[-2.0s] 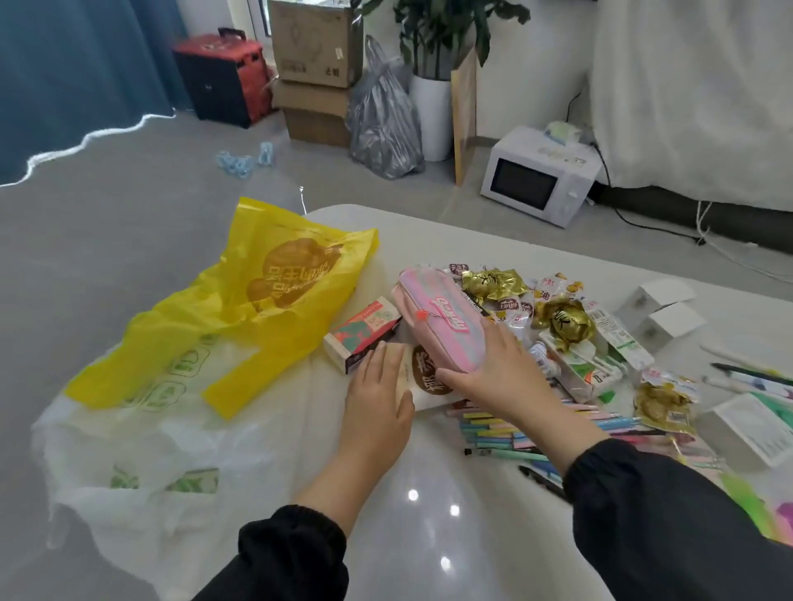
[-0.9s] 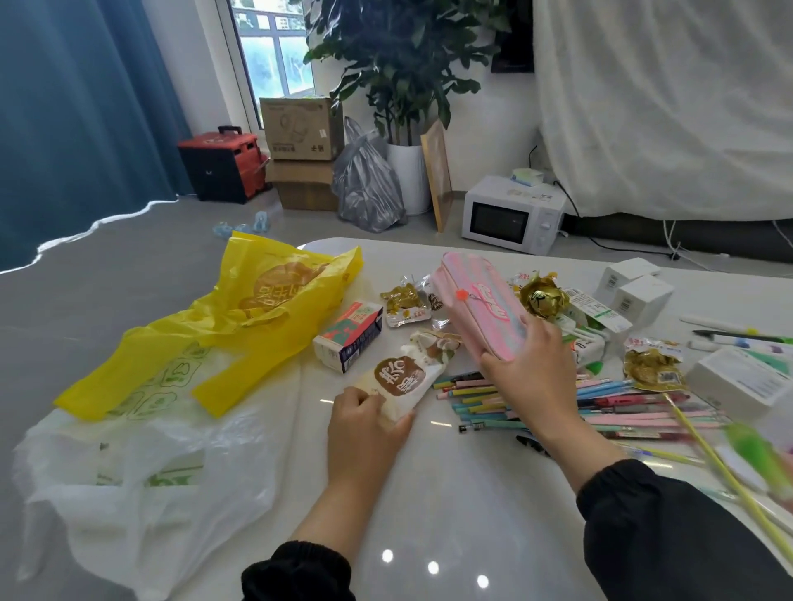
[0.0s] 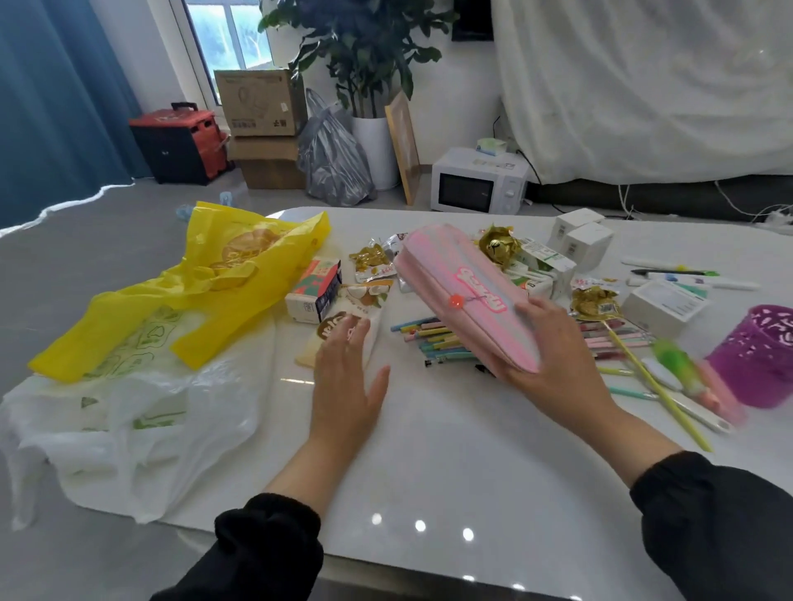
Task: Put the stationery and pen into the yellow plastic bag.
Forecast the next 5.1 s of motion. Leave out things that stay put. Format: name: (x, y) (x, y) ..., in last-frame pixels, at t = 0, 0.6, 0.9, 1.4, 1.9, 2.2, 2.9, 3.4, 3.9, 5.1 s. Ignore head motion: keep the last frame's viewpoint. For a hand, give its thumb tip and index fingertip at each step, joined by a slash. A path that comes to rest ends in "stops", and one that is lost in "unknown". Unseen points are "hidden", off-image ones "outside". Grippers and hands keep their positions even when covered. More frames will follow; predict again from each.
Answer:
pink pencil case: (468, 297) (485, 407) (514, 417) (500, 414) (524, 423) (556, 435) stops
pile of colored pencils and pens: (452, 343) (452, 343) (452, 343) (512, 334) (531, 348) (521, 350) (540, 349) (526, 354) (537, 353) (540, 352)
white and green medicine box: (533, 284) (533, 284) (533, 284) (533, 284) (533, 284) (533, 284) (517, 284) (513, 282) (508, 279) (469, 271)
small white bottle: (483, 287) (483, 287) (483, 287) (483, 287) (483, 287) (483, 287) (483, 287) (480, 285) (433, 275) (433, 275)
left hand: (383, 359)/(364, 317) (433, 383)/(431, 345) (462, 386)/(456, 357) (457, 332)/(457, 315) (472, 365)/(489, 344) (477, 370)/(497, 343) (496, 355)/(505, 319) (495, 360)/(503, 329) stops
right hand: (484, 358)/(515, 306) (543, 445)/(510, 369) (509, 369)/(511, 336) (508, 380)/(513, 339) (538, 396)/(529, 352) (546, 332)/(550, 302) (517, 298)/(537, 254) (491, 287)/(494, 298) (525, 298)/(543, 267) (522, 301)/(537, 288)

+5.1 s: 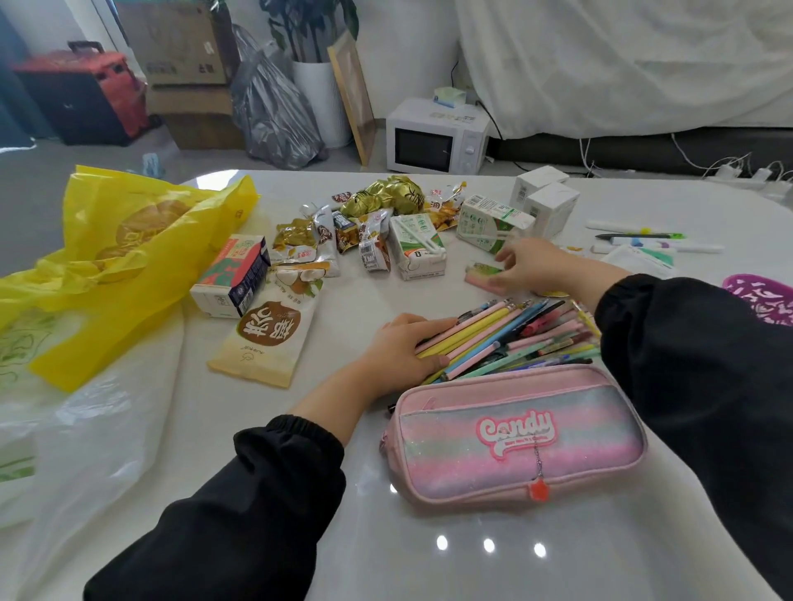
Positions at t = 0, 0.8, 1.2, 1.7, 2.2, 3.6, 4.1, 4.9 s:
pink pencil case: (514, 436) (514, 436) (514, 436) (514, 436) (514, 436) (600, 429) (502, 555) (502, 555)
yellow plastic bag: (121, 263) (121, 263) (121, 263) (121, 263) (121, 263) (121, 263) (121, 263) (98, 255)
pile of colored pencils and pens: (498, 338) (507, 364) (537, 357) (538, 361) (574, 367) (527, 383) outside outside
pink and green eraser: (484, 278) (476, 315) stops
gold foil snack packet: (560, 269) (560, 269) (556, 272) (550, 249) (559, 261) stops
left hand: (447, 351)/(457, 313) (451, 337)/(458, 308) (484, 334)/(467, 297) (487, 349)/(483, 316) (487, 349)/(482, 309) (457, 350)/(459, 315) (235, 319)/(258, 284) (137, 315)/(134, 249)
right hand: (479, 278)/(495, 261) (480, 291)/(473, 304) (572, 289)/(564, 296) (558, 264)/(551, 273) (631, 339)/(640, 321) (515, 358)/(500, 314) (340, 302)/(351, 251) (211, 305)/(220, 245)

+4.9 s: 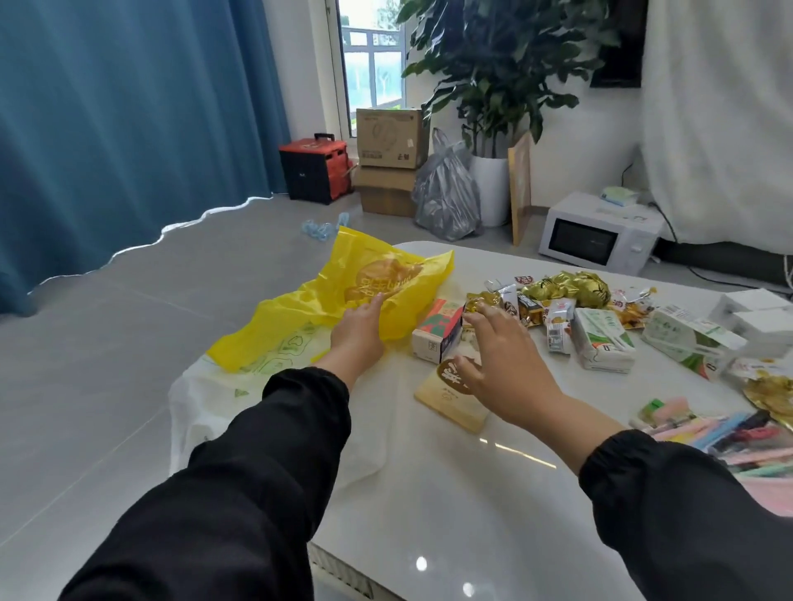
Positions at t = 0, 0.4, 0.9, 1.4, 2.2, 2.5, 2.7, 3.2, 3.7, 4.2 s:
yellow plastic bag: (347, 291) (339, 301) (415, 318) (453, 338) (466, 382) (464, 377) (464, 377) (471, 426) (478, 446) (489, 451)
left hand: (371, 341)/(381, 294) (396, 273)/(400, 280) (412, 307)/(407, 249) (394, 307)/(394, 322) (389, 316)/(386, 324) (359, 302)/(372, 320) (372, 295)/(366, 318) (361, 291)/(378, 276) (437, 482)/(464, 389) (348, 395)/(394, 391)
right hand: (454, 351)/(463, 307) (467, 334)/(490, 261) (472, 279)/(464, 285) (582, 331)/(544, 274) (575, 313)/(542, 295) (588, 337)/(551, 311) (547, 327)/(536, 330) (563, 351)/(558, 339) (534, 370)/(531, 316) (591, 428)/(594, 447)

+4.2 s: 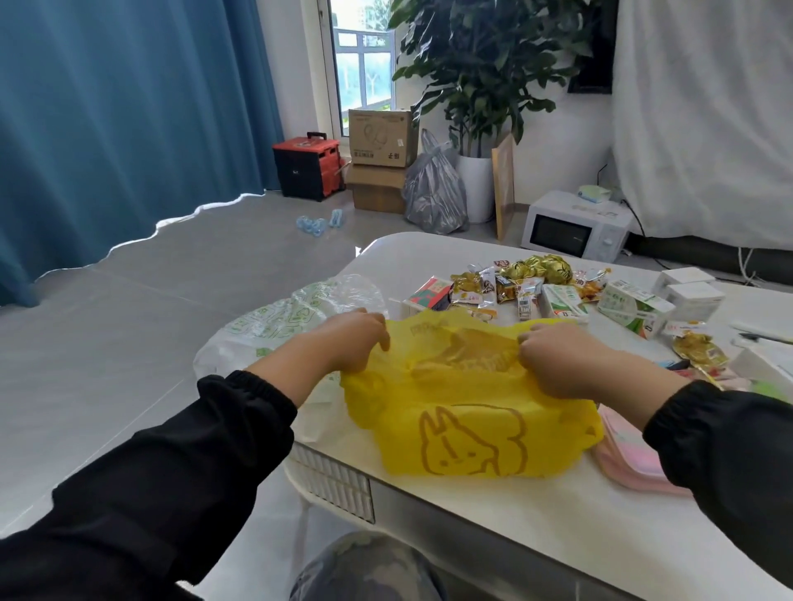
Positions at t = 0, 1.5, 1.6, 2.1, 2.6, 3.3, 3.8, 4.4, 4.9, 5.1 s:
pink pencil case: (632, 452) (632, 452) (632, 452) (632, 452) (632, 452) (632, 452) (632, 452) (687, 459) (654, 431) (626, 356)
yellow plastic bag: (468, 397) (471, 405) (473, 397) (464, 403) (454, 414) (450, 423) (463, 412) (455, 407) (439, 400) (441, 403)
left hand: (356, 344)/(392, 343) (454, 446)/(459, 401) (450, 433)/(454, 382) (437, 398)/(461, 388) (428, 435)/(409, 392) (452, 419)/(438, 368) (457, 401)/(430, 368) (455, 396)/(427, 368) (440, 395)/(419, 366) (433, 397)/(417, 370)
right hand: (541, 361)/(544, 375) (494, 350)/(499, 356) (503, 339)/(504, 345) (482, 369)/(490, 359) (519, 418)/(483, 375) (496, 416)/(497, 364) (564, 362)/(554, 341) (635, 415)/(635, 417) (604, 396)/(589, 379) (609, 318)/(606, 321)

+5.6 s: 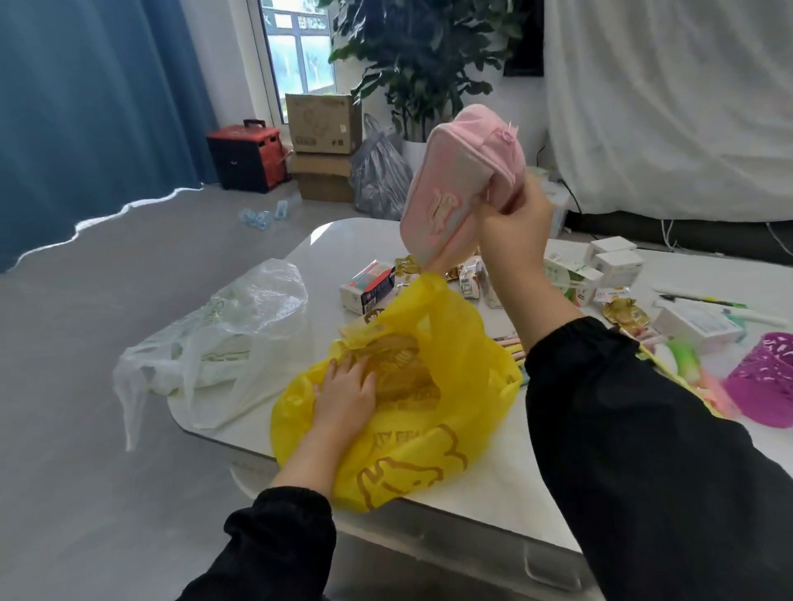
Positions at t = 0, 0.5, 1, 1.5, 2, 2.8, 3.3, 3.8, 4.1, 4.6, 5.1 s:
pink pencil case: (456, 188) (386, 288) (374, 331) (379, 353) (349, 341) (359, 356) (386, 357) (398, 355) (373, 356) stops
yellow plastic bag: (403, 390) (397, 418) (427, 407) (408, 396) (381, 367) (383, 369) (400, 367) (399, 380) (390, 365) (394, 360) (394, 357)
left hand: (373, 370)/(368, 350) (349, 390)/(358, 359) (344, 384)/(311, 356) (288, 358)/(298, 349) (289, 311)/(309, 320) (331, 334)/(328, 330) (332, 347)/(320, 318) (411, 378)/(385, 324) (387, 375)/(363, 332) (392, 372)/(367, 339) (380, 371)/(365, 336)
right hand: (476, 194)/(483, 183) (411, 260)/(409, 237) (396, 310)/(380, 304) (387, 328)/(374, 330) (356, 325)/(346, 308) (372, 337)/(368, 322) (427, 384)/(435, 344) (419, 353)/(423, 324) (511, 331)/(492, 314) (559, 390)/(549, 388) (561, 371)/(549, 364)

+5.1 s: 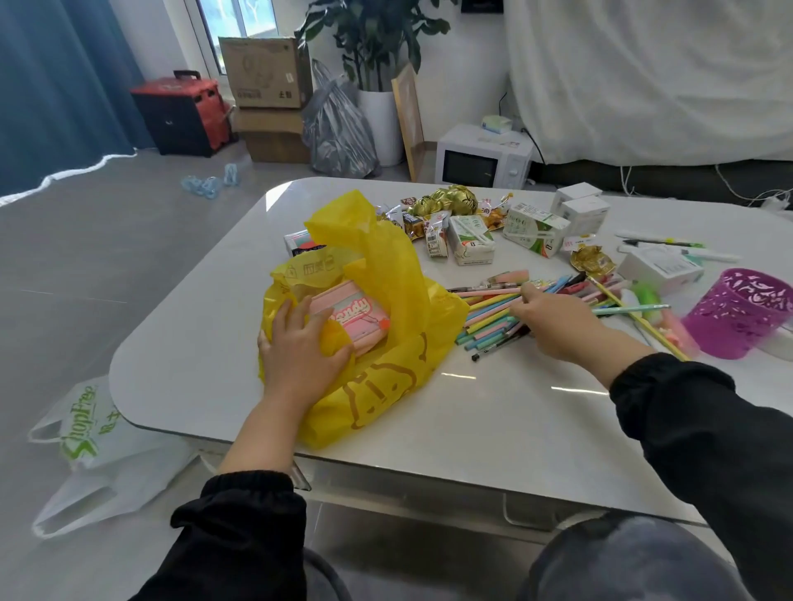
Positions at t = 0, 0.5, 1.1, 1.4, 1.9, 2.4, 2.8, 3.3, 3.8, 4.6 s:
yellow plastic bag: (362, 325) (361, 322) (363, 323) (350, 329) (333, 342) (335, 343) (344, 348) (342, 346) (336, 355) (347, 354)
handful of blue and green pencils: (595, 310) (556, 294) (470, 240) (375, 201) (332, 284) (320, 313) (328, 318) (363, 296) (341, 276) (340, 311)
left hand: (348, 341)/(329, 305) (342, 335)/(319, 298) (316, 338)/(295, 292) (283, 335)/(231, 297) (248, 344)/(254, 316) (217, 356)/(209, 300) (259, 362)/(282, 348) (225, 340)/(271, 343) (275, 380)/(216, 336) (273, 357)/(275, 305)
right hand: (532, 324)/(520, 319) (520, 321)/(507, 322) (437, 221)/(428, 225) (395, 159)/(388, 169) (293, 214)/(303, 216) (291, 279)/(291, 259) (307, 294)/(320, 305) (337, 248)/(361, 277) (344, 225)/(336, 250) (294, 279)/(328, 292)

